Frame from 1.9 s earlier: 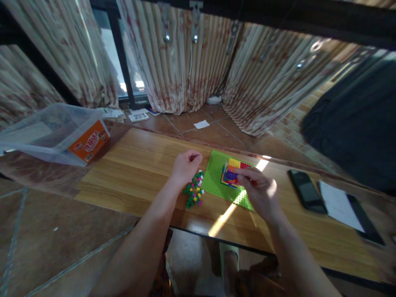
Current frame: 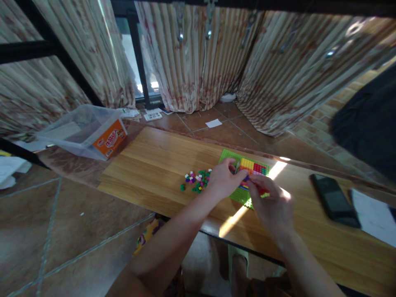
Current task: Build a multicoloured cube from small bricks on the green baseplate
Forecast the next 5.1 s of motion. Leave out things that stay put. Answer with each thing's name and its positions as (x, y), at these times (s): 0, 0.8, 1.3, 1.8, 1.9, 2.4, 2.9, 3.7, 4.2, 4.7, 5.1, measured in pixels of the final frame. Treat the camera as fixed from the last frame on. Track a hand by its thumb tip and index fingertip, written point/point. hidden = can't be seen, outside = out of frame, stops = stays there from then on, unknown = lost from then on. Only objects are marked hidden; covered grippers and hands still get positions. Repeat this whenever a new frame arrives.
pile of small assorted bricks: (197, 181) (204, 186) (204, 190) (210, 192) stops
small white brick: hidden hidden hidden (209, 176) (209, 176) (209, 179) (209, 183) (254, 176) stops
left hand: (244, 171)/(235, 163) (202, 161)/(205, 156) (201, 166)/(208, 161) (196, 155)/(205, 154) (200, 155)/(208, 155) (216, 169)/(220, 166) (216, 168)/(220, 166) (235, 171)/(235, 165) (243, 174)/(245, 167) stops
right hand: (251, 183)/(249, 180) (217, 180)/(212, 167) (210, 189)/(202, 172) (221, 188)/(214, 184) (215, 188)/(211, 186) (209, 185)/(206, 185) (207, 188)/(206, 187) (261, 179)/(256, 175) (256, 178)/(251, 175) (259, 178)/(253, 174) (258, 179)/(250, 172)

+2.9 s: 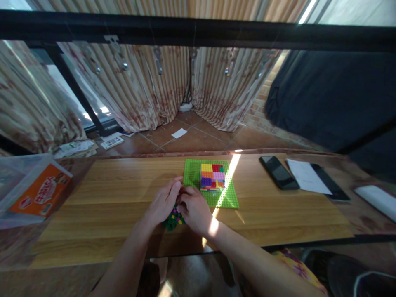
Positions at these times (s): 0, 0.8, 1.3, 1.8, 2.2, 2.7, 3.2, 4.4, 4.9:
small white brick: (178, 200) (214, 179) stops
left hand: (178, 184)/(185, 180) (197, 180)/(197, 174) (204, 181)/(205, 174) (204, 181)/(206, 174) (204, 182)/(205, 175) (199, 177)/(200, 172) (168, 165)/(173, 164) (175, 168)/(180, 170) (176, 170)/(180, 168)
right hand: (179, 206)/(177, 206) (220, 181)/(216, 177) (216, 180)/(212, 180) (218, 180)/(213, 178) (218, 181)/(210, 177) (220, 180)/(215, 177) (190, 211)/(183, 209) (203, 202)/(198, 204) (197, 219)/(195, 224)

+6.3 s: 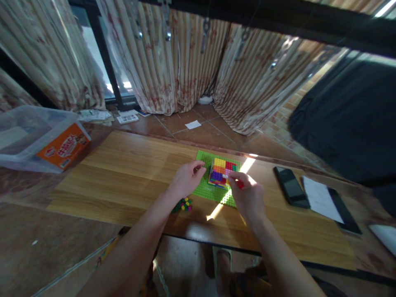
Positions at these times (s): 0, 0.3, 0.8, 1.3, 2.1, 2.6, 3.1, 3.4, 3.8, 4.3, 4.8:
small white brick: hidden hidden hidden hidden (186, 182) (224, 176) stops
left hand: (205, 169)/(206, 167) (199, 166)/(200, 163) (187, 160)/(189, 157) (185, 159)/(187, 155) (183, 160)/(186, 158) (188, 163)/(190, 160) (190, 164)/(192, 162) (191, 165)/(193, 162) (194, 168)/(196, 166) stops
right hand: (232, 177)/(229, 177) (231, 179)/(226, 179) (229, 181)/(225, 180) (212, 184)/(206, 181) (189, 183)/(184, 183) (229, 179)/(224, 178) (226, 178)/(223, 180) (226, 179)/(223, 179) (229, 179)/(225, 179) (228, 181)/(222, 181) (228, 181)/(222, 181)

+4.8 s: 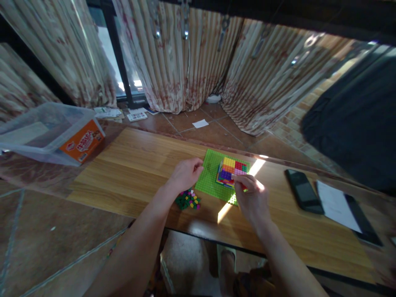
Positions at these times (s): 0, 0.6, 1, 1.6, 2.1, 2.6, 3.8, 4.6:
small white brick: hidden hidden (193, 193) (192, 192) (199, 188) (237, 181) (237, 177) (236, 177)
left hand: (202, 167)/(204, 166) (192, 161)/(193, 158) (192, 162)/(193, 159) (194, 163)/(195, 160) (194, 163)/(195, 160) (199, 165)/(201, 163) (223, 175)/(227, 170) (224, 175)/(227, 171)
right hand: (238, 180)/(232, 180) (201, 193)/(197, 190) (194, 193)/(190, 193) (196, 194)/(193, 193) (199, 191)/(196, 192) (239, 184)/(235, 180) (243, 178)/(242, 166) (239, 176)/(243, 168)

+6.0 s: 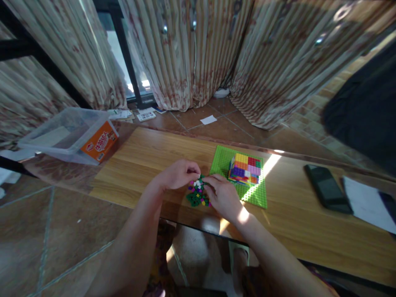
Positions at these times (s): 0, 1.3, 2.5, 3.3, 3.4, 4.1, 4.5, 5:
small white brick: (202, 183) (251, 176) (246, 174) stops
small white brick: hidden hidden hidden hidden hidden (198, 184) (201, 186) (227, 183)
left hand: (199, 177)/(200, 180) (235, 165)/(232, 169) (236, 168)/(235, 166) (205, 152)/(206, 152) (205, 152)/(206, 152) (202, 153)/(203, 152) (202, 153)/(203, 152) (208, 155)/(209, 155)
right hand: (206, 186)/(200, 182) (255, 176)/(253, 177) (250, 176)/(248, 176) (206, 187)/(200, 184) (202, 186)/(197, 182) (201, 184)/(194, 181) (203, 186)/(199, 186) (230, 185)/(226, 184)

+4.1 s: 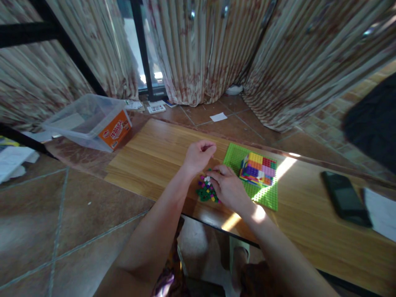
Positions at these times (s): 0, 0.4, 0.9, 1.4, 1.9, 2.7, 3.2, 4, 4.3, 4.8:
small white brick: (209, 179) (211, 182) (241, 180) (263, 174) (262, 174) (264, 176) (264, 176) (264, 176) (264, 176) hidden
small magenta brick: hidden hidden hidden hidden hidden hidden hidden (220, 197) (219, 194) (262, 173)
left hand: (216, 148)/(217, 148) (216, 148)/(217, 148) (222, 152)/(222, 151) (241, 165)/(242, 165) (249, 167)/(249, 165) (248, 168)/(248, 165) (249, 169)/(248, 166) (222, 150)/(224, 150) (222, 151)/(223, 150) (225, 153)/(225, 152)
right hand: (212, 180)/(204, 176) (213, 182)/(209, 181) (244, 183)/(239, 181) (267, 178)/(264, 178) (265, 178)/(263, 180) (261, 176)/(275, 160) (260, 177)/(275, 157) (220, 194)/(218, 194) (219, 191)/(215, 191) (266, 176)/(260, 175)

